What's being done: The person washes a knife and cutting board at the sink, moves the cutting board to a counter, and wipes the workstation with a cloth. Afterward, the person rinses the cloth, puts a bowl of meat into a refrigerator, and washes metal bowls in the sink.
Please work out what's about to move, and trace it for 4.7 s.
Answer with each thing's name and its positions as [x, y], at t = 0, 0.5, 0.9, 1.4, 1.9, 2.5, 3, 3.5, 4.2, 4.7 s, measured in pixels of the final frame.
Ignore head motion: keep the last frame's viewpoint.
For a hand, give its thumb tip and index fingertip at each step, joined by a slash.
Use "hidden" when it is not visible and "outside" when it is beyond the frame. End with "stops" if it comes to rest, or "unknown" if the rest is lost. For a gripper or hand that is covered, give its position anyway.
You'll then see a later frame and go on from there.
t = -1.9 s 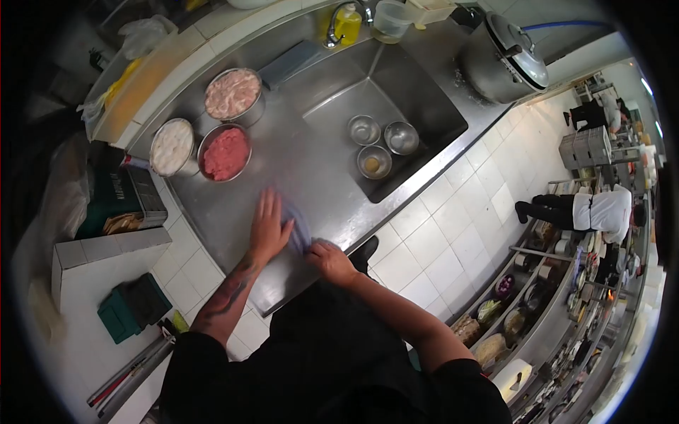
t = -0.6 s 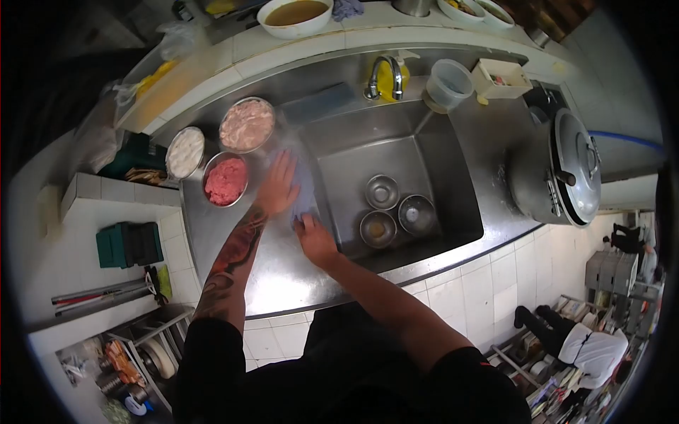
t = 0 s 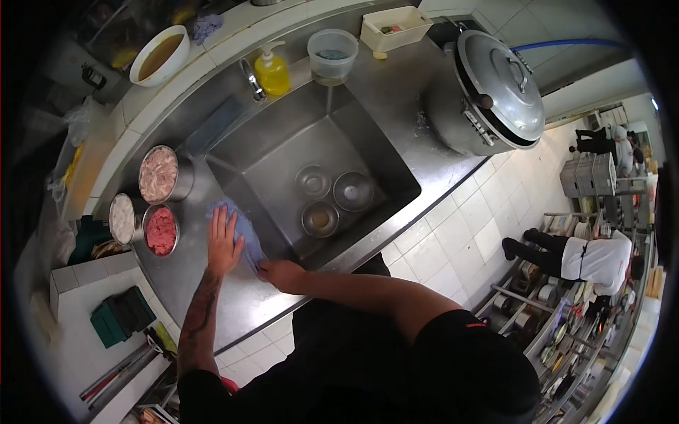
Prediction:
blue cleaning cloth: [245, 235] [337, 262] [430, 197] [430, 166] [407, 136] [351, 148] [333, 202] [299, 165] [271, 133] [279, 146]
small yellow food scrap: [380, 55] [380, 55] [380, 55] [380, 55] [380, 55] [380, 55] [374, 88] hidden hidden hidden
left hand: [242, 234]/[235, 211] [327, 270]/[316, 263] [418, 224]/[423, 209] [431, 201]/[435, 194] [412, 173]/[409, 162] [355, 157]/[348, 154] [336, 202]/[331, 200] [297, 159]/[296, 154] [268, 123]/[266, 122] [259, 122]/[262, 132]
right hand: [270, 276]/[266, 272] [377, 256]/[370, 253] [458, 187]/[453, 185] [433, 166]/[444, 153] [406, 132]/[413, 114] [355, 83]/[352, 72] [373, 83]/[373, 76] [266, 97]/[269, 75] [266, 125]/[263, 118] [268, 129]/[273, 132]

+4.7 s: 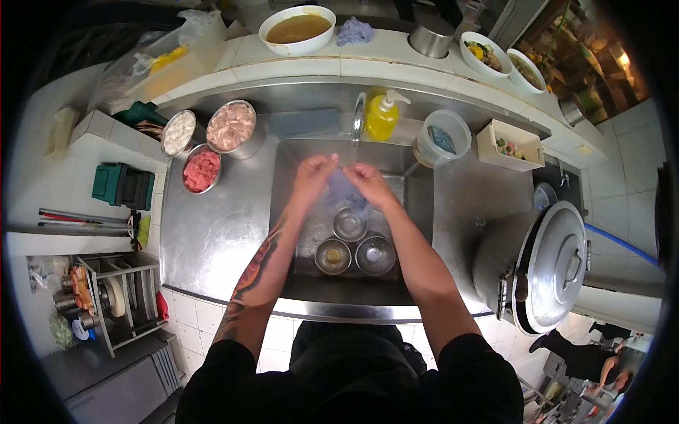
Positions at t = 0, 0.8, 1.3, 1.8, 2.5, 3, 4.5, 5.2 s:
blue cleaning cloth: [342, 191] [348, 183] [340, 191] [345, 194] [362, 190] [364, 202] [344, 188] [347, 171]
small steel bowl: [350, 225] [350, 225] [350, 225] [350, 225] [350, 225] [335, 254] [330, 260] [330, 260]
left hand: [340, 160]/[336, 169] [340, 171]/[342, 175] [334, 162]/[334, 161] [337, 162]/[336, 165] [329, 187]/[329, 186] [349, 219]/[348, 212] [337, 148]/[345, 153] [352, 183]/[351, 160]
right hand: [344, 169]/[346, 173] [358, 147]/[362, 146] [344, 156]/[344, 156] [343, 165]/[344, 166] [363, 168]/[361, 164] [374, 191]/[374, 177] [336, 147]/[351, 137] [343, 159]/[343, 150]

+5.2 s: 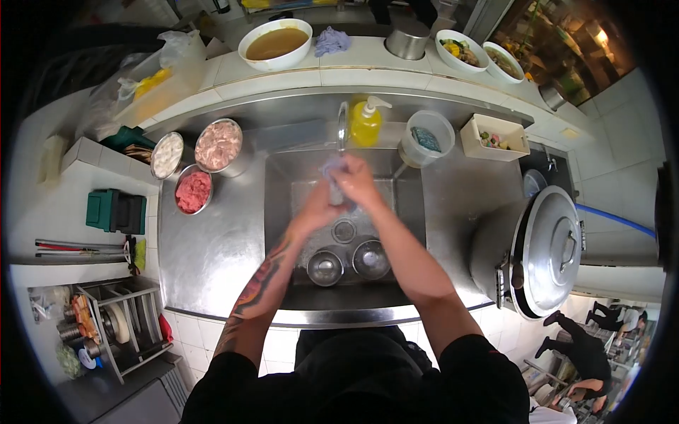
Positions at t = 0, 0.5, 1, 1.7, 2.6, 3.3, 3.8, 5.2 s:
blue cleaning cloth: [335, 180] [362, 183] [346, 184] [377, 190] [377, 191] [333, 172] [338, 185] [341, 175]
left hand: [341, 191]/[338, 168] [352, 196]/[350, 184] [347, 195]/[340, 181] [360, 197]/[357, 180] [339, 192]/[346, 177] [309, 170]/[310, 157] [320, 165]/[327, 158] [320, 154]/[329, 156]
right hand: [330, 169]/[329, 160] [366, 172]/[362, 157] [354, 169]/[350, 163] [383, 173]/[381, 158] [414, 182]/[415, 172] [341, 174]/[345, 152] [356, 197]/[349, 183] [363, 142]/[354, 151]

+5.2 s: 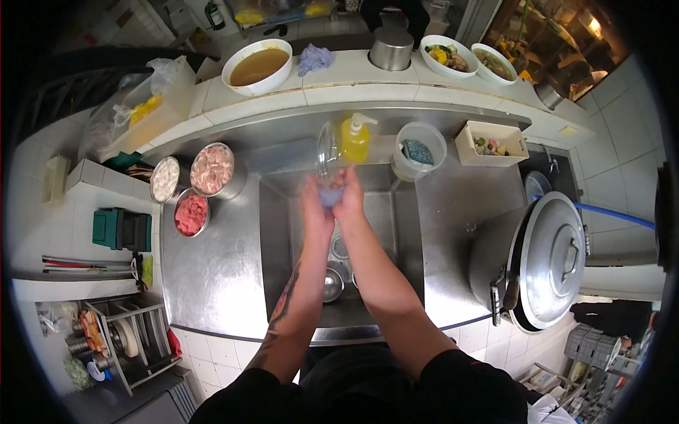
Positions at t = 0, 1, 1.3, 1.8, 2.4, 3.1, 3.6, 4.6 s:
blue cleaning cloth: [330, 195] [335, 203] [335, 212] hidden hidden [372, 280] [382, 317] outside
left hand: [308, 176]/[317, 177] [349, 193]/[345, 194] [309, 193]/[316, 192] [366, 233]/[372, 244] [353, 263]/[351, 265] [342, 201]/[345, 202] [355, 189]/[347, 161] [323, 308]/[323, 301]
right hand: [351, 161]/[342, 170] [345, 174]/[336, 174] [345, 182]/[340, 180] [313, 302]/[319, 293] [305, 282]/[306, 280] [371, 272]/[373, 278] [377, 316]/[379, 312] outside

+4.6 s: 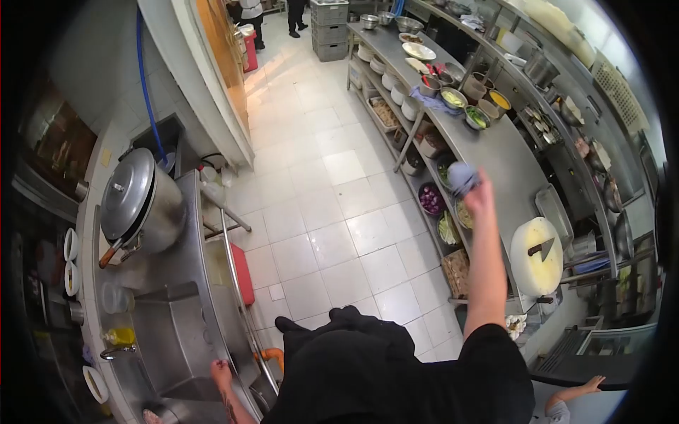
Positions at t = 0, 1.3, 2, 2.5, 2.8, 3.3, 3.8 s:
blue cleaning cloth: [462, 178] hidden hidden hidden hidden [499, 142] [499, 142]
metal bowl of red minced meat: outside outside outside outside outside outside [531, 408]
left hand: [224, 358]/[220, 358] outside outside outside outside outside [529, 398]/[525, 397]
right hand: [480, 162]/[465, 161] [326, 314]/[329, 308] [221, 413]/[218, 410] outside outside outside [519, 423]/[518, 422]

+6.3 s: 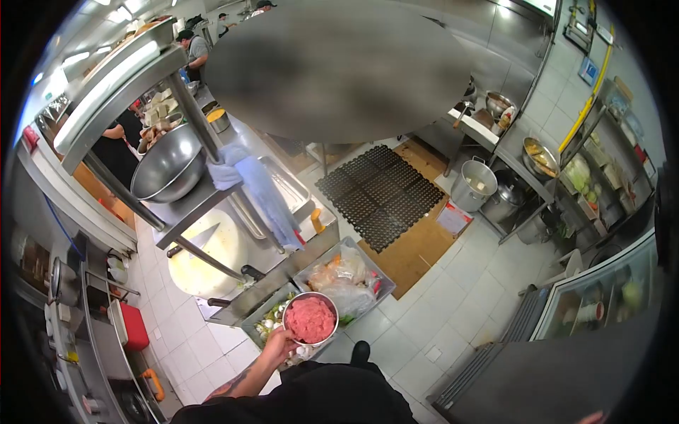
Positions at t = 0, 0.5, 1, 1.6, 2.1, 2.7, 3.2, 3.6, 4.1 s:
metal bowl of red minced meat: [311, 318] [368, 296] [418, 272] [442, 261] [442, 265] [483, 297] [510, 345] [526, 357] [594, 371]
refrigerator door: hidden hidden hidden [555, 398] [601, 254] [608, 231] stops

